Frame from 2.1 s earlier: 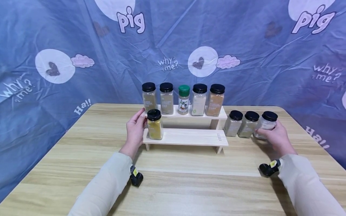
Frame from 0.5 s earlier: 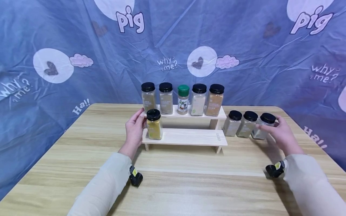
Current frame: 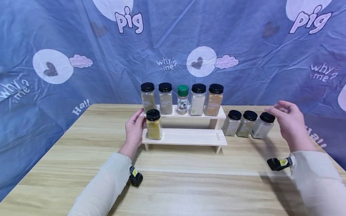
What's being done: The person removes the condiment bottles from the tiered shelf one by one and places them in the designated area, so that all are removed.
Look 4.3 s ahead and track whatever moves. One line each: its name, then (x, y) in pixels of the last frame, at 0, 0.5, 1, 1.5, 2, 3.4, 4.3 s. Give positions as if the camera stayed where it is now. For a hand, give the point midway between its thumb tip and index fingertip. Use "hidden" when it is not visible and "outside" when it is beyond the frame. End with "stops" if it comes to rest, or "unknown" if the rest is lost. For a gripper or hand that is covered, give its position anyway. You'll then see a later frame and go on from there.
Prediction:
right hand: (277, 105) (267, 95) (248, 93) (222, 98) (203, 104) (164, 122) (155, 125)

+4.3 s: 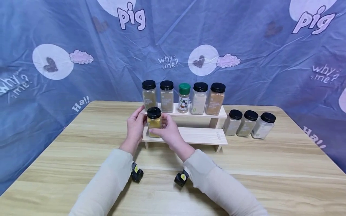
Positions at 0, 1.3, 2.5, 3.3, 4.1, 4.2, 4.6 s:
black-lidded jar of yellow spice: (155, 122) (155, 122) (173, 111) (193, 116) (215, 120) (217, 120) (227, 122)
right hand: (156, 123) (154, 125) (170, 113) (189, 121) (212, 123) (215, 123) (226, 124)

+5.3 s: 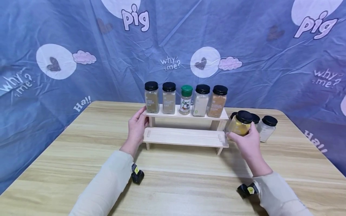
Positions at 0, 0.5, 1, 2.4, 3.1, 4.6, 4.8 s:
black-lidded jar of yellow spice: (240, 126) (241, 130) (240, 136) (239, 140) stops
right hand: (238, 128) (239, 132) (239, 139) (243, 132) (238, 109) (220, 103) (219, 103)

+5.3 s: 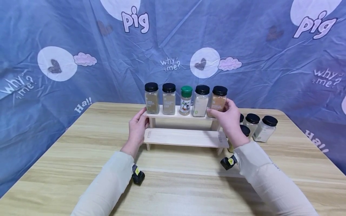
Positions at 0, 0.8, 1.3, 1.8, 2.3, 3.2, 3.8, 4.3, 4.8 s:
black-lidded jar of orange-brown spice: (218, 102) (223, 97) (235, 96) (252, 99) (268, 109) (272, 127) (265, 134) (262, 138) (259, 141)
right hand: (219, 104) (224, 99) (233, 99) (252, 103) (267, 112) (270, 130) (264, 138) (261, 141) (257, 144)

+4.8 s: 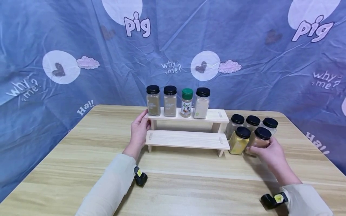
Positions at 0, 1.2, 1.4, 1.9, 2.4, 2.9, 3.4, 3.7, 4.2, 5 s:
right hand: (258, 146) (255, 145) (259, 139) (261, 114) (240, 106) (224, 102) (212, 105) (207, 104) (203, 104) (202, 105)

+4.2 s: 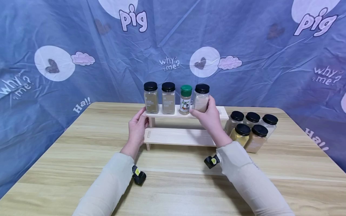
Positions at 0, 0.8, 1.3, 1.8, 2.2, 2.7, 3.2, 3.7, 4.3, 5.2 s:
black-lidded jar of white seasoning: (201, 100) (201, 100) (203, 100) (210, 97) (216, 96) (233, 96) (249, 100) (264, 104) (277, 110) (293, 121)
right hand: (202, 102) (202, 102) (204, 102) (210, 100) (216, 98) (231, 99) (246, 103) (261, 107) (275, 114) (290, 125)

